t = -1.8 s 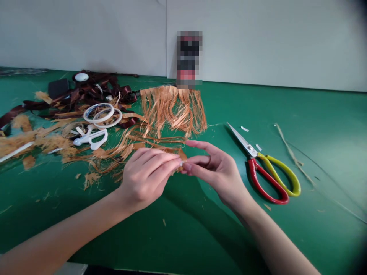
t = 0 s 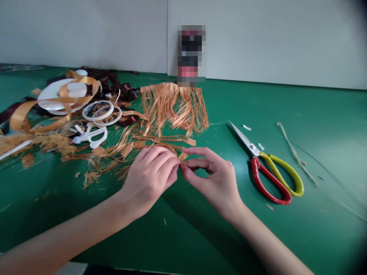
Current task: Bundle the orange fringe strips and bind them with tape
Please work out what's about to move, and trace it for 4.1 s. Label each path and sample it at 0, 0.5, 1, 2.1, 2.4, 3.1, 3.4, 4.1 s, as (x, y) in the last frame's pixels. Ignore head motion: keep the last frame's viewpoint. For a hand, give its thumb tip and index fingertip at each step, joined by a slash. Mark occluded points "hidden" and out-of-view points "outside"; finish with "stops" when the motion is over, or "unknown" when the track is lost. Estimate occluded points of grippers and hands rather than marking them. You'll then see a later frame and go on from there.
orange fringe strip bundle: (179, 155) (179, 158) (180, 161) (169, 159) (168, 161) (168, 157) stops
left hand: (177, 163)/(180, 163) (175, 161)/(178, 165) (176, 163)/(180, 166) (165, 167)/(167, 167) (164, 163)/(167, 165) (163, 163)/(167, 163) (168, 168)/(168, 164) (168, 168)/(167, 166)
right hand: (186, 168)/(183, 152) (183, 168)/(183, 153) (186, 165)/(185, 153) (175, 168)/(170, 174) (173, 168)/(170, 176) (170, 167)/(169, 173) (174, 167)/(171, 175) (180, 168)/(173, 174)

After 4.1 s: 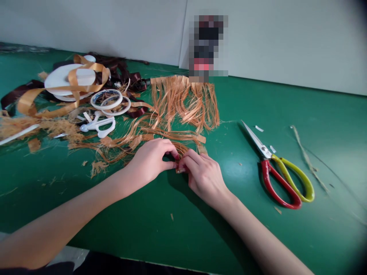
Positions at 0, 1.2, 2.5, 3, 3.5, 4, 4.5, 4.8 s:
orange fringe strip bundle: (179, 153) (181, 154) (190, 149) stops
left hand: (177, 164)/(176, 161) (179, 164)/(177, 160) (192, 155)/(186, 145) (190, 156)/(187, 149) (190, 160)/(186, 153) (188, 161)/(186, 156) (191, 160)/(187, 153) (191, 160)/(185, 154)
right hand: (189, 164)/(182, 170) (187, 163)/(183, 170) (198, 160)/(194, 154) (195, 161)/(190, 160) (194, 160)/(189, 161) (193, 163)/(188, 166) (196, 160)/(192, 168) (195, 161)/(190, 166)

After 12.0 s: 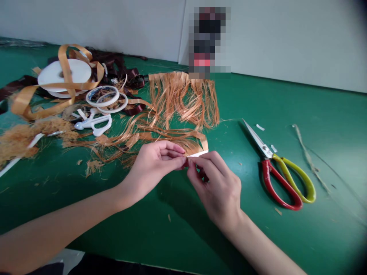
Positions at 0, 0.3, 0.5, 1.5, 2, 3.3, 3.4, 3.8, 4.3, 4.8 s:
orange fringe strip bundle: (190, 147) (191, 148) (189, 151) (179, 142) (179, 145) (176, 165) (177, 166) (180, 165) (158, 155) (179, 165)
white tape backing strip: (197, 154) (196, 156) (194, 157) (212, 144) (231, 134) (250, 136) stops
left hand: (190, 158)/(185, 152) (189, 159)/(185, 152) (188, 157)/(185, 150) (170, 145)/(164, 140) (167, 142)/(164, 136) (162, 177)/(164, 172) (165, 177)/(165, 170) (168, 167)/(167, 162) (154, 140)/(167, 142) (168, 153)/(182, 149)
right hand: (192, 164)/(187, 165) (195, 160)/(191, 166) (198, 156)/(195, 161) (226, 141)/(225, 147) (248, 136)/(253, 139) (201, 154)/(209, 144) (196, 154)/(204, 143) (202, 143)/(208, 132) (231, 120)/(234, 120) (204, 157)/(208, 173)

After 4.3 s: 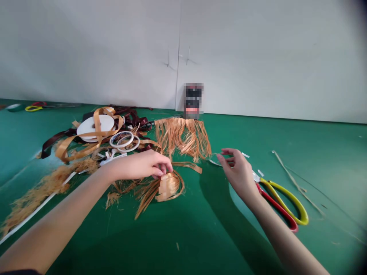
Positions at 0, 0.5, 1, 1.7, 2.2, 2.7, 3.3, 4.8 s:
orange fringe strip bundle: (166, 185) (182, 194) (186, 204) (183, 189) (188, 196) (189, 192) (188, 192) (194, 193)
left hand: (163, 173)/(172, 175) (173, 183)/(183, 179) (191, 191)/(191, 196) (175, 179)/(177, 180) (184, 211)/(192, 206) (191, 214)/(195, 206) (185, 222)/(196, 209) (183, 190)/(190, 183)
right hand: (216, 154)/(220, 153) (200, 184)/(206, 199) (207, 185)/(208, 189) (191, 185)/(183, 193) (202, 191)/(202, 185) (200, 190)/(198, 183) (197, 191)/(194, 173) (201, 169)/(195, 159)

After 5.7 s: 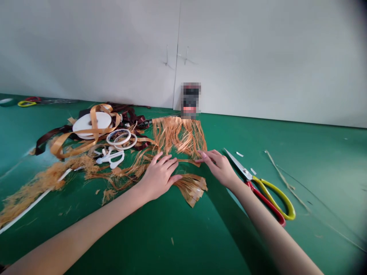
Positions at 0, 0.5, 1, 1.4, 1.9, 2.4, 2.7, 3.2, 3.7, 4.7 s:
thin green wire: hidden hidden hidden hidden (163, 117) (161, 113) (157, 108) (154, 114) (154, 109) hidden
left hand: (181, 175)/(180, 163) (183, 161)/(179, 159) (174, 152)/(170, 150) (154, 118)/(152, 113) (153, 115)/(152, 111) (152, 114)/(150, 109) (145, 109)/(143, 105) (138, 116)/(136, 112) (140, 110)/(138, 104) (135, 110)/(134, 104)
right hand: (202, 155)/(195, 157) (201, 154)/(192, 149) (206, 157)/(199, 153) (218, 153)/(207, 154) (220, 151)/(208, 158) stops

